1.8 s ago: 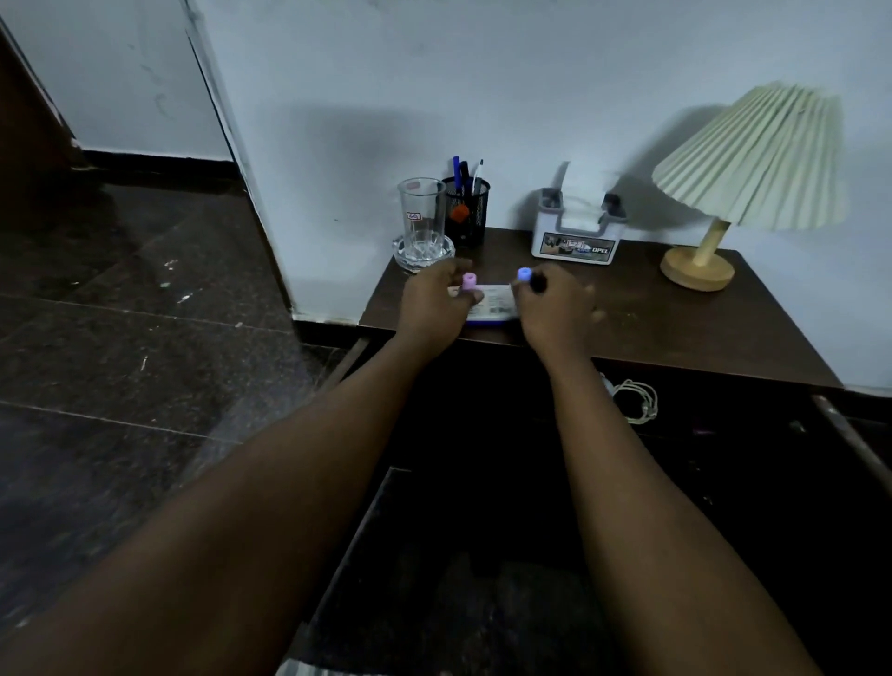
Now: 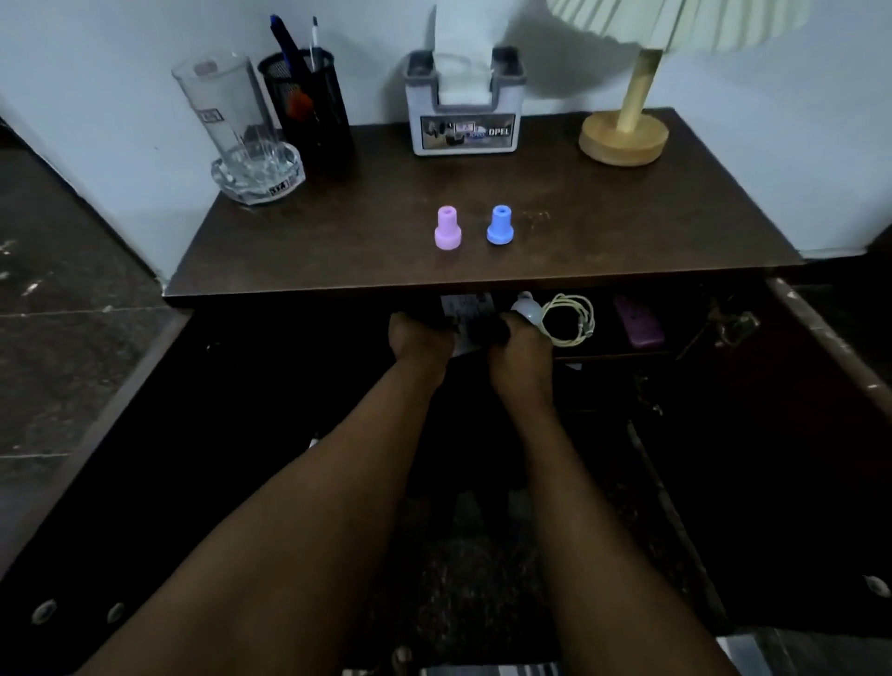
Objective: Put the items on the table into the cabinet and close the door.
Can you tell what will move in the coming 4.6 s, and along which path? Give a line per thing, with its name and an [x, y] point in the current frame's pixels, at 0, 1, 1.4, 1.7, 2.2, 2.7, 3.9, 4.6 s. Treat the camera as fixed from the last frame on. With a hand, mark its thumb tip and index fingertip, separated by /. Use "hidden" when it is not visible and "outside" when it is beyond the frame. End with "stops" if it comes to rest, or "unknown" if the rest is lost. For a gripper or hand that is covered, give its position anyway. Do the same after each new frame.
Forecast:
small pink plastic cap: [447, 229] [451, 224] [408, 371] [412, 333] [424, 325] hidden [417, 334] [417, 334]
small blue plastic cap: [500, 226] [502, 224] [477, 369] [432, 298] [422, 307] stops
clear drinking glass: [230, 119] [230, 119] [230, 119] [230, 119] [230, 119] [230, 119] [259, 138] [450, 395]
round glass ashtray: [259, 176] [259, 176] [259, 176] [259, 176] [259, 176] [259, 176] [252, 290] [321, 326]
left hand: [419, 303]/[403, 302] [449, 223]/[431, 235] [413, 370]/[406, 385] [410, 321]/[411, 343] [423, 318]/[410, 333] [283, 298]/[329, 350] [318, 302]/[221, 265] [364, 346]/[349, 344]
right hand: [503, 334]/[499, 335] [501, 236]/[496, 213] [476, 391]/[471, 375] [439, 301]/[446, 302] [450, 306]/[449, 301] [402, 344]/[396, 337] [190, 166]/[246, 85] [447, 391]/[438, 378]

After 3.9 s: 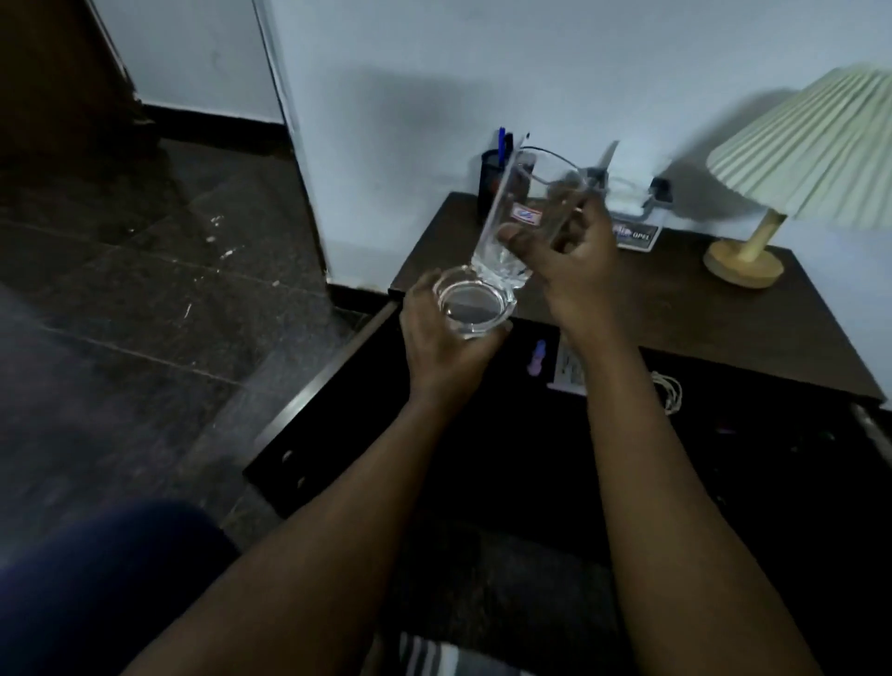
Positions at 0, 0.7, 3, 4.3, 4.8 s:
clear drinking glass: [524, 220] [553, 419] hidden hidden hidden
round glass ashtray: [472, 301] [467, 339] hidden [468, 346] hidden
dark wooden cabinet door: [341, 425] [341, 425] [341, 425] [408, 454] [472, 407]
left hand: [510, 320]/[452, 281] [494, 363]/[479, 359] [479, 367]/[475, 360] [427, 376]/[410, 378] [514, 395]/[541, 339]
right hand: [500, 231]/[539, 197] [556, 414]/[550, 403] [484, 349]/[489, 340] [393, 436]/[411, 410] [567, 377]/[577, 373]

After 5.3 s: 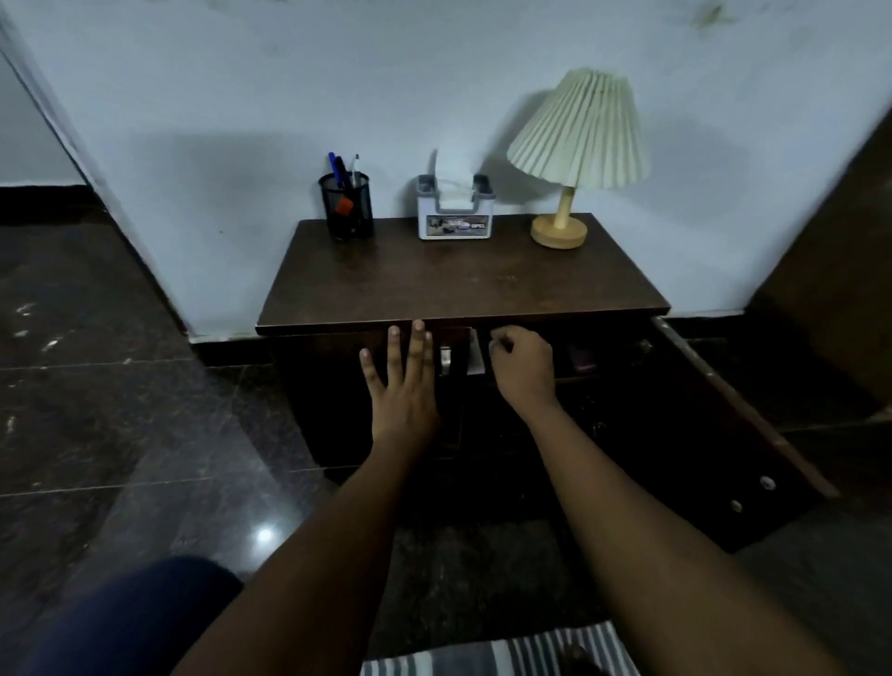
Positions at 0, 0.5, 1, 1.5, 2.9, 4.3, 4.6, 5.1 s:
dark wooden cabinet door: [711, 432] [673, 464] [565, 427] [561, 384] [563, 376] stops
left hand: [442, 394]/[424, 337] [645, 412]/[654, 350] [584, 382]/[575, 345] [495, 360]/[510, 312] [435, 229]/[409, 218] [312, 177]/[354, 204] [315, 180]/[348, 201] [447, 207]/[444, 212]
right hand: [497, 345]/[492, 344] [691, 387]/[689, 384] [586, 366]/[608, 359] [521, 345]/[537, 350] [488, 223]/[501, 207] [353, 226]/[357, 206] [351, 235]/[355, 223] [473, 224]/[473, 233]

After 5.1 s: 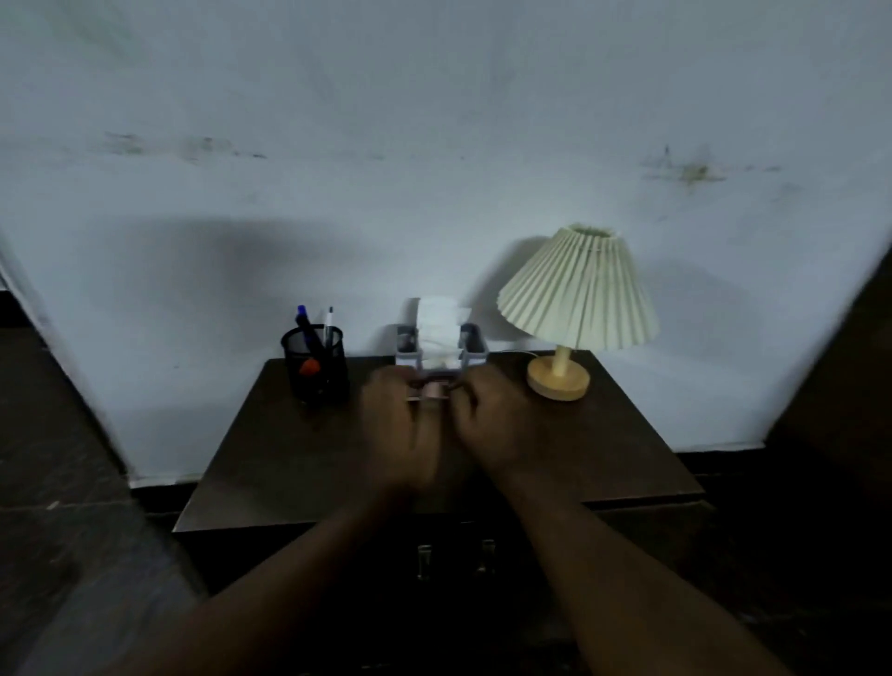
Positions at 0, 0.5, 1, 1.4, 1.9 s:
left hand: [426, 383]/[423, 380] [553, 408]/[537, 370] [551, 413]/[537, 379] [475, 487]/[461, 440] [428, 402]/[399, 379]
right hand: [459, 393]/[459, 400] [562, 389]/[563, 375] [546, 394]/[576, 376] [472, 452]/[508, 427] [460, 413]/[484, 371]

